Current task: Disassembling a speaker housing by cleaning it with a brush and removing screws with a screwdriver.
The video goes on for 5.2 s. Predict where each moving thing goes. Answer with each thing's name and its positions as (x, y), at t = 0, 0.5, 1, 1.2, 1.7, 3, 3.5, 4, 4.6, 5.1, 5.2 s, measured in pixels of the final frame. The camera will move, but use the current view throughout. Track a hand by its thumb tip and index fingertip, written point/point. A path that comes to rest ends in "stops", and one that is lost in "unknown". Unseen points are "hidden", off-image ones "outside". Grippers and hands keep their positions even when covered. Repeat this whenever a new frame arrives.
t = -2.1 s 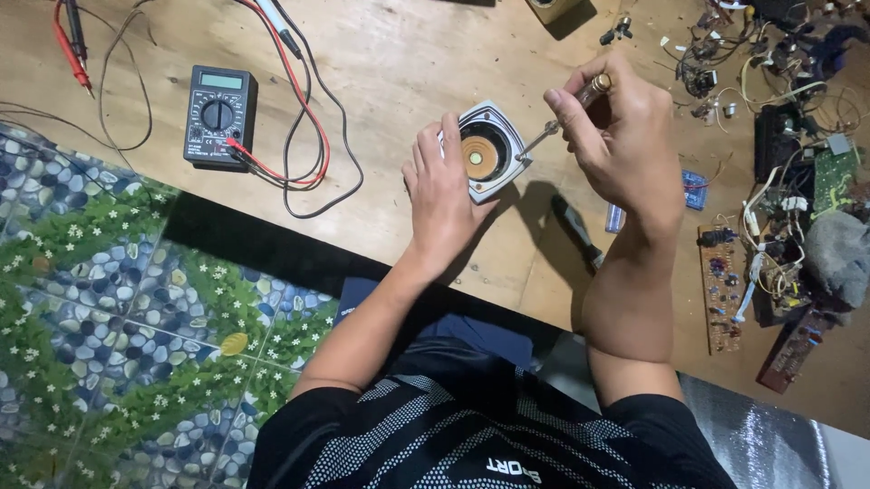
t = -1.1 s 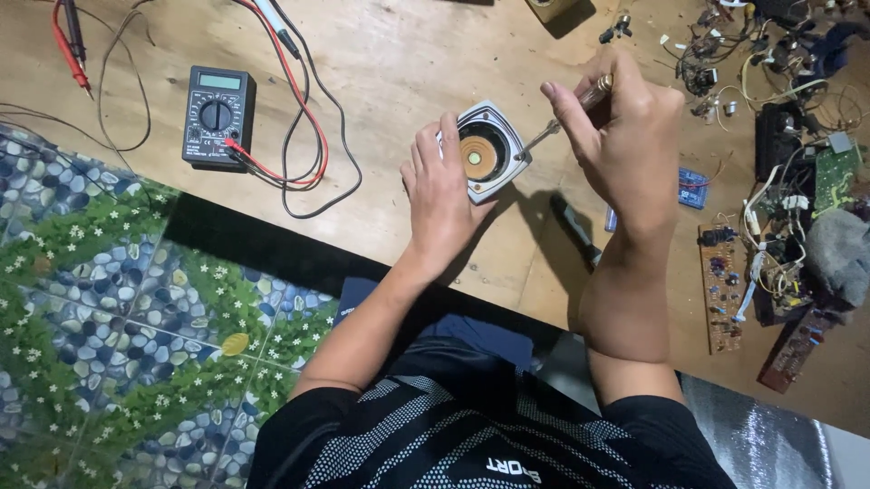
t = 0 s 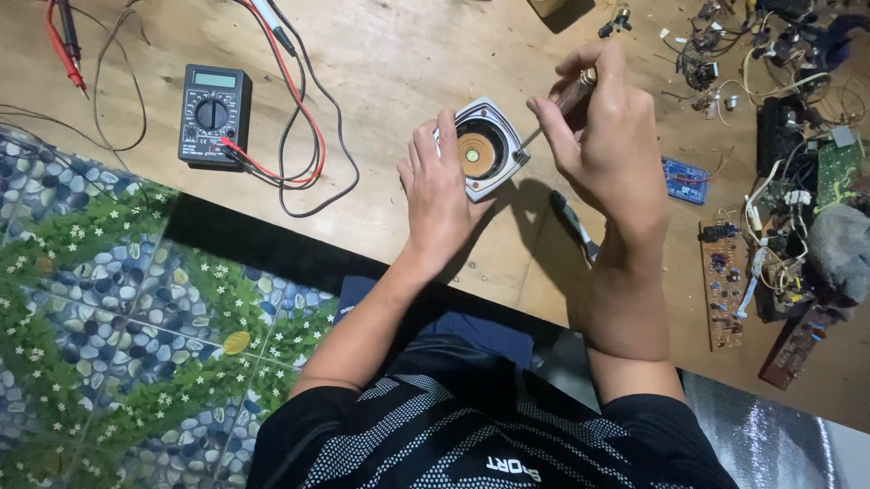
clear-handled screwdriver: (557, 109) (545, 113) (543, 105) (543, 117) (538, 110) (545, 112) (547, 110) stops
right hand: (533, 98)/(565, 75) (553, 70)/(529, 60) (551, 82)/(536, 54) (567, 83)/(541, 78) (545, 52)/(548, 63) (549, 81)/(549, 60) (552, 80)/(555, 61) (549, 78)/(558, 69) (548, 80)/(559, 69) (550, 73)/(565, 64) (550, 72)/(568, 63)

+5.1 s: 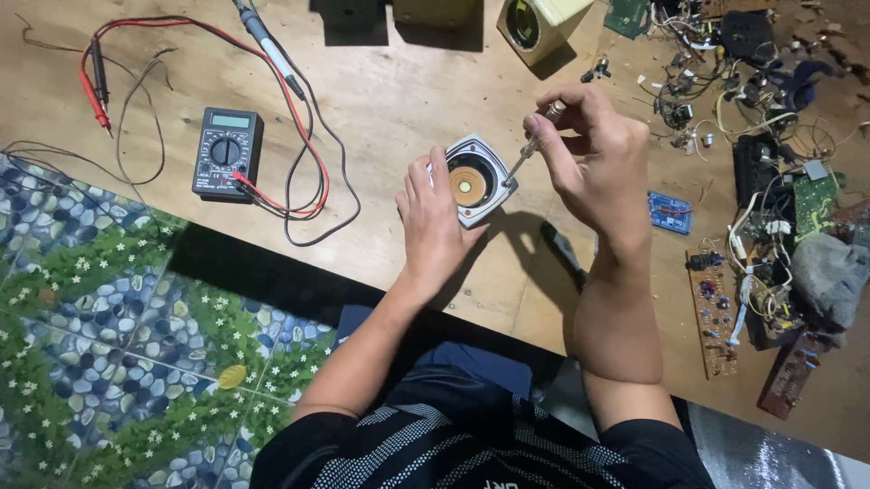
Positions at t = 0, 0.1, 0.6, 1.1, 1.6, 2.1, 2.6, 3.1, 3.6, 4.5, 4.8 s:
right hand: (530, 115)/(543, 107) (530, 114)/(545, 106) (520, 124)/(570, 118) (521, 121)/(572, 118) (523, 117)/(573, 116) (517, 133)/(538, 115) (541, 124)/(540, 99) (538, 118)/(542, 100) (535, 117)/(547, 103) (535, 112)/(556, 99) (544, 129)/(539, 92)

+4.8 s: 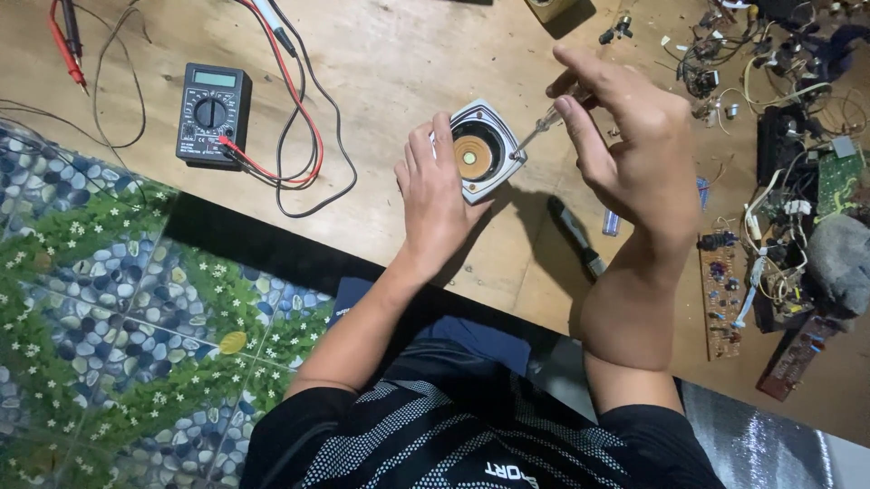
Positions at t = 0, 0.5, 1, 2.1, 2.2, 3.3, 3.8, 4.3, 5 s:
clear-handled screwdriver: (555, 114) (550, 118) (548, 118) (555, 126) (555, 130) (569, 158) (560, 160) (566, 162) (570, 162)
small dark screw: (515, 155) (515, 156) (515, 156) (516, 154) (516, 154) (524, 165) stops
left hand: (499, 200)/(441, 115) (502, 200)/(442, 115) (502, 201)/(442, 115) (495, 199)/(445, 113) (486, 204)/(446, 110) (483, 203)/(458, 121) (480, 209)/(455, 123) (478, 211)/(460, 128) (478, 204)/(459, 132)
right hand: (561, 95)/(558, 51) (551, 92)/(594, 69) (541, 83)/(584, 85) (555, 89)/(562, 61) (547, 100)/(549, 66) (568, 167)/(569, 150) (559, 177)/(560, 154) (558, 170)/(566, 151) (574, 167)/(576, 154)

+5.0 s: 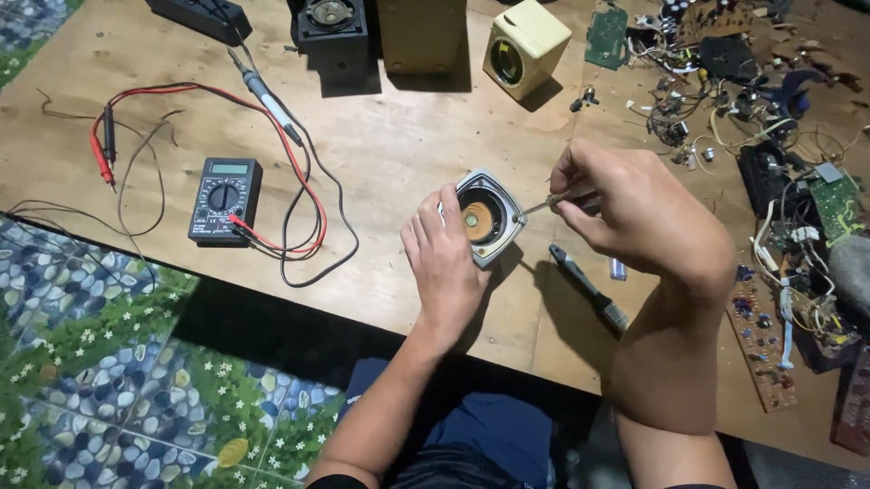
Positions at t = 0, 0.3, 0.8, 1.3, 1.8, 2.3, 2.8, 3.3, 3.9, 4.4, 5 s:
clear-handled screwdriver: (557, 200) (557, 198) (557, 200) (559, 198) (558, 199) (560, 196) (568, 150) (550, 145) (515, 188) (545, 159) (532, 167)
left hand: (477, 260)/(449, 188) (478, 262)/(450, 189) (479, 261)/(452, 189) (482, 262)/(453, 188) (479, 255)/(450, 187) (490, 251)/(449, 187) (491, 247)/(444, 188) (496, 258)/(445, 184) (488, 253)/(441, 178) stops
right hand: (563, 205)/(562, 192) (553, 200)/(560, 187) (561, 209)/(559, 194) (560, 206)/(562, 190) (545, 211)/(563, 190) (549, 211)/(559, 181) (541, 132)/(561, 139) (534, 137)/(529, 148) (510, 208)/(519, 209) (527, 182)/(535, 182) (524, 188)/(524, 185)

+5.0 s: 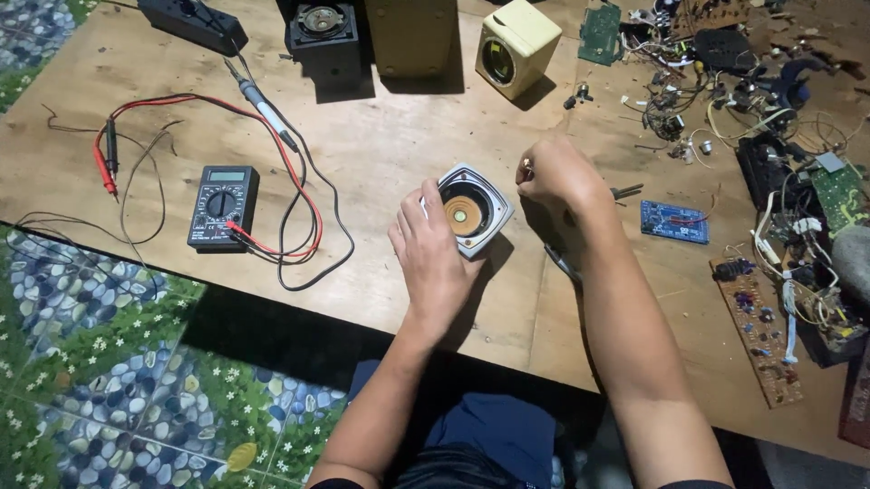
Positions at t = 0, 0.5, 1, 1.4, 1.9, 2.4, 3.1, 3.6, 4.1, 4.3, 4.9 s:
clear-handled screwdriver: (526, 166) (561, 131) (520, 148) (497, 153) (493, 151) (494, 147) (484, 140) stops
left hand: (481, 252)/(431, 177) (490, 255)/(430, 183) (506, 260)/(432, 191) (498, 255)/(403, 184) (493, 255)/(415, 196) stops
right hand: (519, 187)/(519, 183) (547, 104)/(548, 115) (507, 134)/(514, 142) (479, 140)/(492, 140) (479, 133)/(490, 137) (480, 130)/(490, 134) (464, 118)/(475, 90) (477, 117)/(475, 76) (474, 115)/(481, 78) (471, 114)/(483, 79) (465, 111)/(486, 88)

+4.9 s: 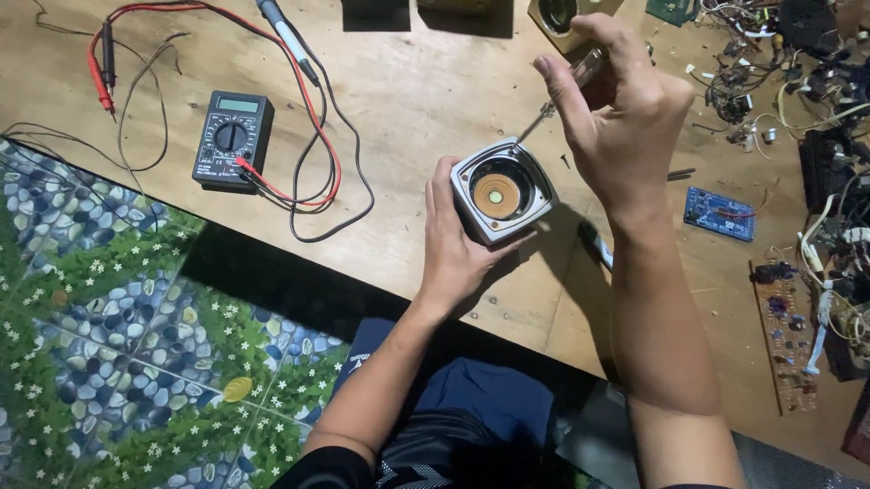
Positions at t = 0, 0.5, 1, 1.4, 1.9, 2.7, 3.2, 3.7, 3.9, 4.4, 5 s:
right hand: (538, 56)/(571, 29) (538, 57)/(573, 31) (537, 56)/(572, 37) (527, 63)/(564, 39) (541, 59)/(545, 24) (605, 28)/(556, 64) (588, 31)/(562, 48) (611, 20)/(576, 52) (618, 21)/(578, 50) (617, 22)/(574, 56) (616, 26)/(573, 60)

